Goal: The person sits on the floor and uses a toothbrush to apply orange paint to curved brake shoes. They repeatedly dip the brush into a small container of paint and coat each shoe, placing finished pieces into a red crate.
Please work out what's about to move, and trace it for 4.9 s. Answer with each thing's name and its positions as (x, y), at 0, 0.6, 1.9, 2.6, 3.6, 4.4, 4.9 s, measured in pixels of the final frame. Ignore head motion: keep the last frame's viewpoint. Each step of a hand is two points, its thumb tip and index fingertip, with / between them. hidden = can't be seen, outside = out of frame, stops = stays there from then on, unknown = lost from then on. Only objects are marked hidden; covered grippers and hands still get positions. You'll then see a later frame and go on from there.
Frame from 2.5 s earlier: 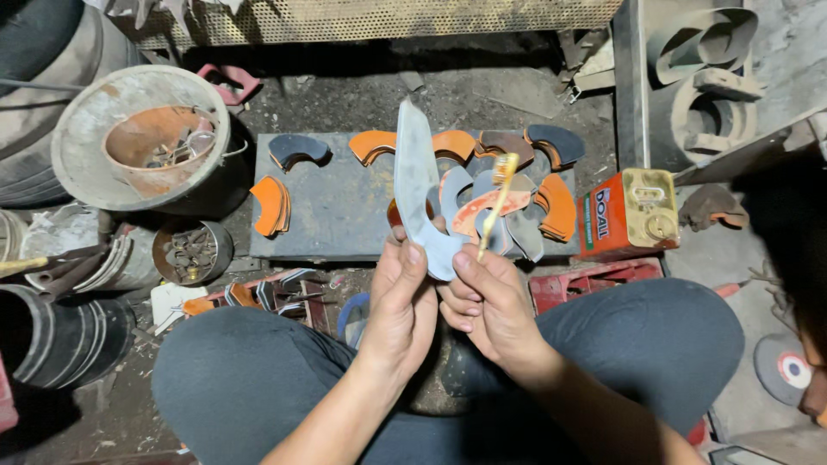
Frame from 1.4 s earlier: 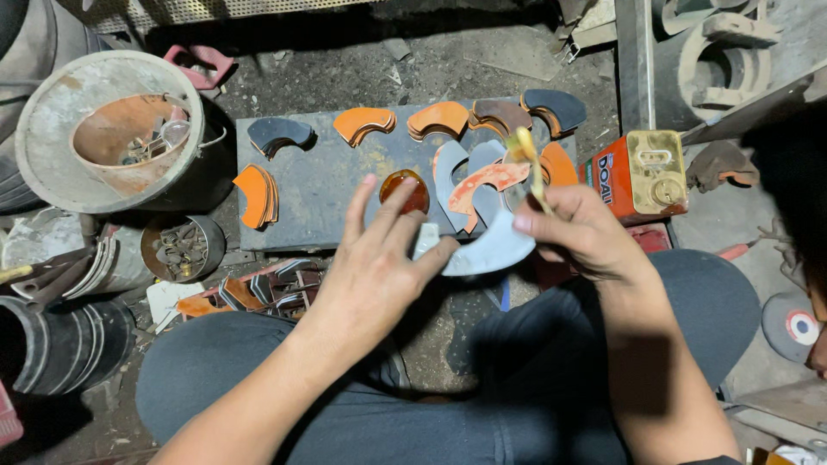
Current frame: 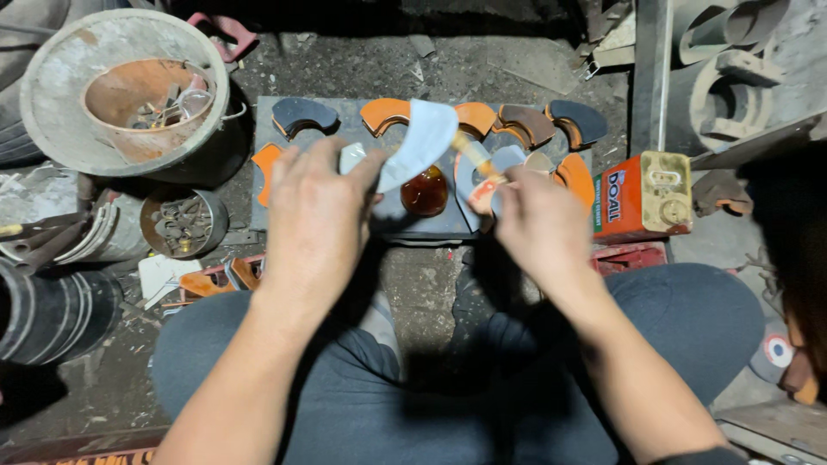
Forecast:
yellow toothbrush: (483, 165) (507, 133) (487, 160) (482, 173) (475, 208) (501, 167) (484, 191)
long pale grey curved piece: (411, 155) (385, 137) (370, 126) (416, 161) (427, 176) (432, 190) (439, 198)
left hand: (368, 190)/(381, 147) (352, 180)/(353, 136) (346, 175)/(336, 129) (363, 198)/(377, 170) (363, 208)/(386, 181) (367, 210)/(387, 188) (373, 210)/(393, 191)
right hand: (507, 194)/(512, 188) (532, 187)/(532, 176) (500, 185)/(489, 187) (509, 206)/(512, 193) (513, 223)/(511, 217) (535, 202)/(534, 195) (526, 212)/(527, 205)

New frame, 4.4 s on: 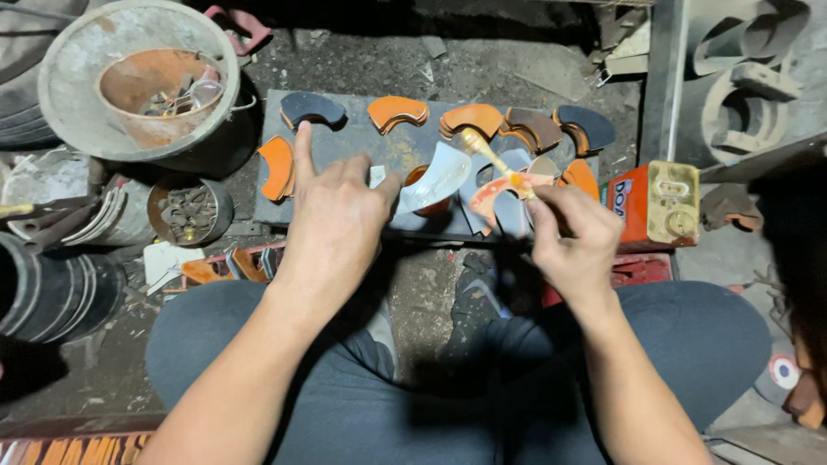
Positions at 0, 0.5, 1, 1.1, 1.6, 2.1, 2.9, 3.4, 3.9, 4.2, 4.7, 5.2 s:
yellow toothbrush: (503, 168) (485, 191) (503, 174) (486, 192) (465, 204) (472, 193) (475, 191) (472, 190) (507, 170) (490, 187) (568, 134) (472, 207)
long pale grey curved piece: (432, 187) (438, 195) (441, 197) (437, 199) (430, 187) (427, 186) (427, 182) (436, 190) (437, 186) (420, 174) (453, 175) (431, 234)
left hand: (367, 204)/(388, 183) (372, 204)/(393, 186) (375, 206)/(399, 188) (375, 203)/(400, 186) (370, 207)/(387, 191) (374, 203)/(393, 180) (374, 199)/(391, 176) (377, 204)/(393, 184) (371, 211)/(396, 183) (361, 208)/(378, 187) (420, 232)/(424, 196) (413, 249)/(447, 233)
right hand: (536, 204)/(535, 197) (526, 214)/(528, 207) (538, 207)/(540, 199) (526, 219)/(527, 208) (502, 232)/(503, 223) (504, 225)/(506, 218) (504, 230)/(503, 222) (507, 221)/(508, 215) (531, 208)/(534, 201) (524, 215)/(523, 206) (582, 175)/(585, 171) (515, 227)/(515, 220)

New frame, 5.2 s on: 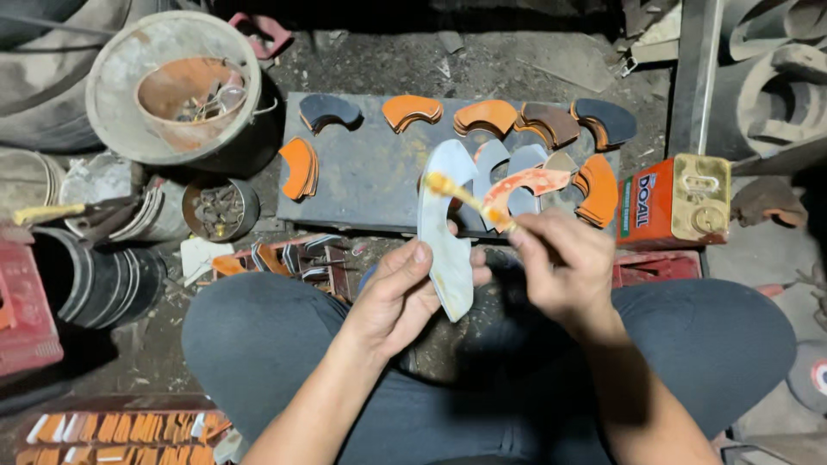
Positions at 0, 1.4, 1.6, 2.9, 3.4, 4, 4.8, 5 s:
yellow toothbrush: (478, 205) (484, 203) (522, 186) (521, 165) (502, 201) (541, 171) (496, 204) (498, 183)
long pale grey curved piece: (437, 232) (427, 231) (427, 226) (442, 232) (440, 230) (450, 232) (422, 222) (419, 223)
left hand: (418, 248)/(454, 231) (409, 247)/(447, 232) (411, 245)/(448, 230) (425, 254)/(461, 243) (428, 252)/(461, 240) (439, 262)/(467, 245) (408, 242)/(447, 228) (404, 243)/(443, 228)
right hand: (521, 225)/(521, 218) (536, 235)/(531, 229) (549, 227)/(549, 218) (553, 209)/(555, 201) (543, 229)/(542, 219) (564, 213)/(566, 203) (538, 235)/(537, 228) (535, 222)/(538, 214)

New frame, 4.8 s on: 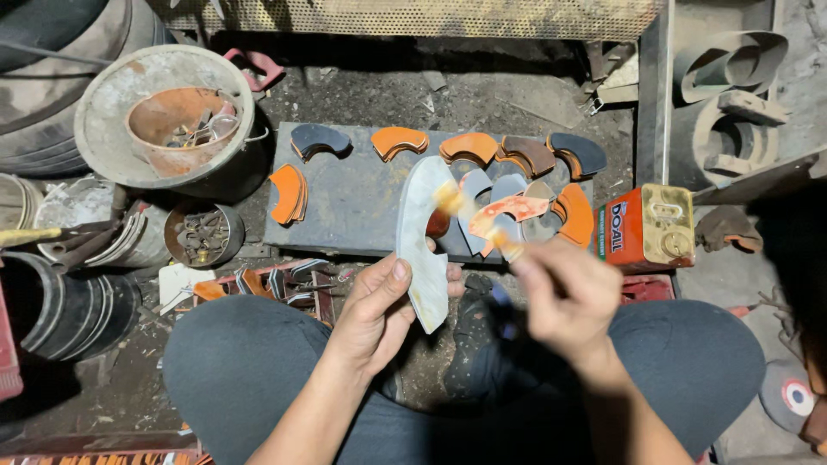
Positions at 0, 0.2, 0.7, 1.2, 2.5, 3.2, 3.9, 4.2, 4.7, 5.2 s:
yellow toothbrush: (483, 226) (485, 206) (500, 209) (476, 238) (527, 220) (425, 250) (297, 287) (297, 290) (330, 275) (342, 276)
long pale grey curved piece: (413, 243) (410, 243) (412, 240) (416, 246) (413, 246) (159, 399) (323, 345) (332, 329) (337, 334) (331, 340)
left hand: (400, 262)/(436, 249) (396, 263)/(433, 249) (394, 258)/(434, 237) (399, 265)/(437, 230) (401, 274)/(436, 226) outside/(53, 441) (336, 372)/(302, 380) (341, 343)/(311, 361) (325, 317)/(345, 329) (315, 327)/(341, 335)
right hand: (523, 255)/(522, 248) (520, 243)/(523, 235) (536, 242)/(541, 231) (518, 265)/(521, 253) (575, 244)/(575, 232) (598, 206)/(597, 201) (357, 297)/(361, 284) (352, 301)/(353, 288) (387, 288)/(390, 276) (398, 286)/(400, 274)

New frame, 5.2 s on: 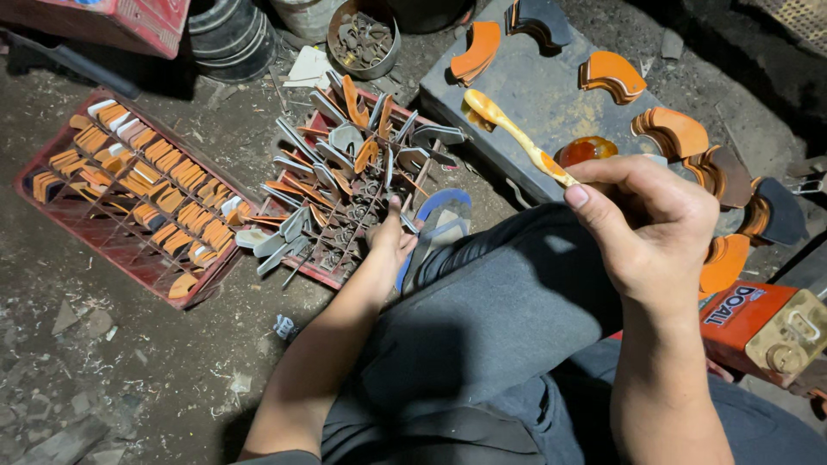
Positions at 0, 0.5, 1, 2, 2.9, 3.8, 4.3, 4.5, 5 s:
yellow toothbrush: (527, 145) (525, 146) (519, 149) outside outside (669, 173) (578, 178) (653, 152) (702, 147)
orange and white mottled curved piece: (662, 210) (662, 210) (662, 210) (662, 210) (662, 210) outside outside outside (649, 7)
left hand: (397, 189)/(410, 212) (384, 188)/(405, 209) (382, 197)/(397, 216) (431, 161)/(413, 152) (600, 214)/(596, 191) outside (748, 10)/(737, 2) outside (581, 28)/(606, 51)
right hand: (573, 190)/(581, 182) (570, 192)/(578, 184) (563, 194)/(571, 183) outside outside (688, 218)/(693, 204) (585, 199)/(585, 194) (657, 199)/(662, 188) (684, 210)/(702, 193)

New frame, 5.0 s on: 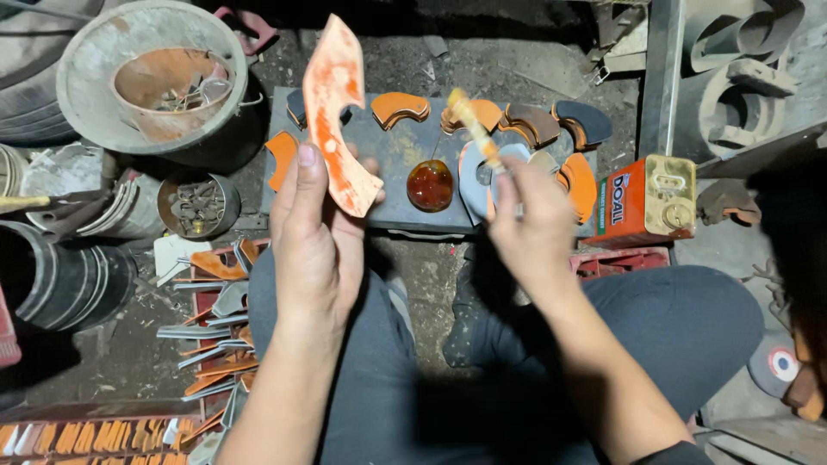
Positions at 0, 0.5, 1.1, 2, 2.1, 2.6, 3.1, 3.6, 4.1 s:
yellow toothbrush: (481, 137) (469, 143) (486, 138) (480, 142) (471, 153) (471, 158) (455, 187) (453, 194) (483, 145)
right hand: (507, 186)/(508, 167) (497, 197)/(496, 180) (509, 193)/(507, 176) (508, 191)/(508, 175) (497, 197)/(494, 181) (494, 189)/(492, 174) (471, 208)/(470, 196) (468, 211)/(467, 201) (509, 192)/(508, 175)

